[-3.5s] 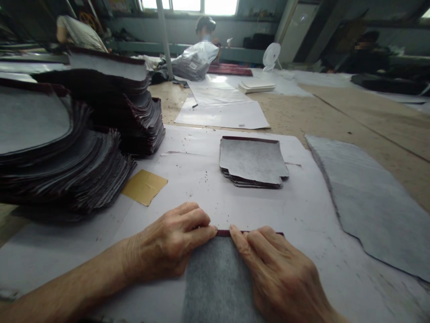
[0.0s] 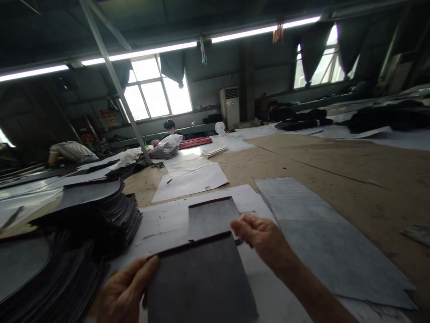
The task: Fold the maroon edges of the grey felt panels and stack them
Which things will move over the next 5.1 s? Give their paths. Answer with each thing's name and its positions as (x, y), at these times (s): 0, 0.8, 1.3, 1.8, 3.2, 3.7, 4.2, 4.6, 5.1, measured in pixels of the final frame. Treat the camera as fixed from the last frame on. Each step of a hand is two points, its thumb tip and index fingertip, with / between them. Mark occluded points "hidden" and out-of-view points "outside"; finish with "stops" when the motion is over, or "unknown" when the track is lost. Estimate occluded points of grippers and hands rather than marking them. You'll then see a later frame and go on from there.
grey felt panel with maroon edge: (200, 285) (211, 223) (212, 218) stops
grey felt panel with maroon edge: (349, 265) (349, 265) (349, 265) (334, 252) outside outside outside outside outside
right hand: (233, 222)/(242, 237) (239, 221)/(241, 238) (291, 268)/(304, 264) (335, 274)/(329, 277) outside unknown

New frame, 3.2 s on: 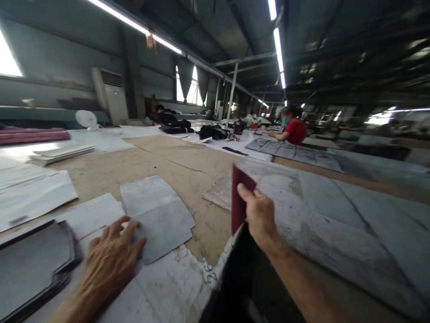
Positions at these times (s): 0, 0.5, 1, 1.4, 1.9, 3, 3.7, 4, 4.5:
grey felt panel with maroon edge: (241, 199) (175, 275) outside outside outside outside outside outside outside

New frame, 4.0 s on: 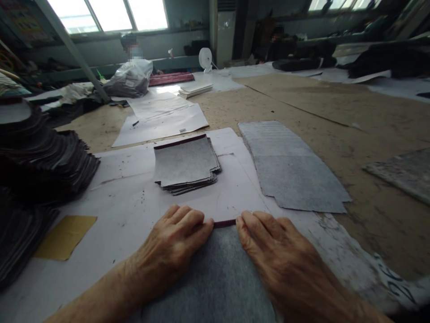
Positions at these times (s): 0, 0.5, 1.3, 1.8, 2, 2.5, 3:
grey felt panel with maroon edge: (210, 280) (205, 276) (192, 278) (188, 273) (189, 274) (188, 271) (187, 269)
left hand: (201, 232)/(216, 223) (205, 237)/(216, 227) (171, 235)/(190, 229) (165, 239)/(184, 234) (148, 240)/(172, 235) (153, 244)/(170, 242) (138, 281)/(161, 265)
right hand: (260, 244)/(236, 228) (266, 214)/(253, 210) (223, 239)/(204, 222) (194, 245)/(186, 233) (196, 245)/(184, 230) (177, 245)/(172, 239) (182, 240)/(156, 233)

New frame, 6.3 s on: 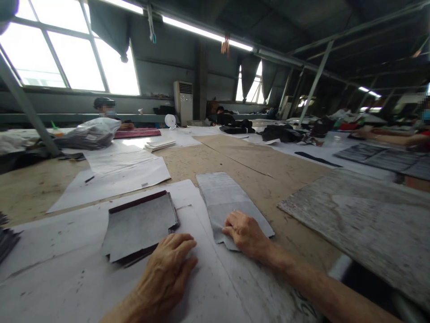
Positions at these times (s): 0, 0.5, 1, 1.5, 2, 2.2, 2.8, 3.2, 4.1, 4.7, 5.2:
grey felt panel with maroon edge: (239, 224) (241, 224) (272, 197) (272, 235) outside outside outside outside outside outside (174, 316)
left hand: (192, 256)/(199, 247) (218, 226)/(222, 217) (220, 223)/(217, 212) (219, 221)/(214, 220) (142, 322)/(152, 302) outside/(141, 304) (170, 299)/(181, 291) (167, 299)/(186, 297) (172, 307)/(188, 300) (139, 322)/(161, 301) (149, 306)/(160, 302)
right hand: (224, 228)/(227, 231) (228, 215)/(233, 225) (286, 179)/(280, 180) (296, 227)/(300, 239) outside outside outside (206, 318)/(186, 297) (206, 312)/(187, 295) outside/(178, 308) unknown

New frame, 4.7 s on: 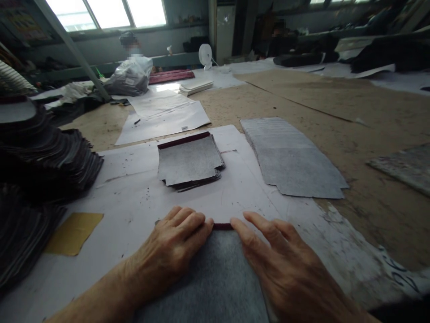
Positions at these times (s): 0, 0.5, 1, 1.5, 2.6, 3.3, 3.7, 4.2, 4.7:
grey felt panel with maroon edge: (205, 280) (218, 234) (197, 252) (183, 277) (176, 263) (175, 258) (173, 263) (177, 245) (184, 219)
left hand: (201, 233)/(218, 223) (207, 224)/(214, 224) (183, 227)/(202, 225) (173, 233)/(188, 227) (155, 236)/(166, 235) (137, 245)/(152, 248) (137, 242)/(147, 250) (160, 220)/(168, 219) (137, 204)/(146, 206)

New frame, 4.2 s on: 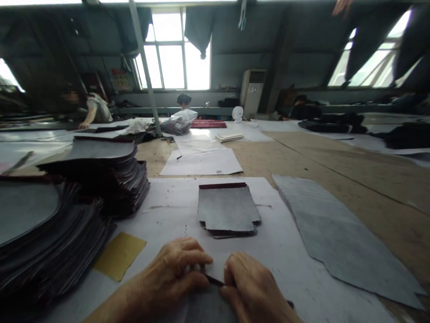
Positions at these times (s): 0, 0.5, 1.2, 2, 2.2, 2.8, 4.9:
grey felt panel with maroon edge: (218, 307) (232, 277) (236, 209) (235, 209) (228, 214) (225, 203) (225, 203)
grey felt panel with maroon edge: (356, 256) (356, 256) (356, 256) (356, 256) (356, 256) (356, 256) outside
left hand: (206, 270)/(210, 270) (192, 247)/(196, 249) (210, 183)/(205, 178) (210, 184)/(206, 181) (213, 189)/(210, 187) (229, 211)/(227, 196) (255, 279)/(254, 268)
right hand: (234, 284)/(229, 286) (273, 258)/(280, 279) (249, 182)/(250, 185) unknown

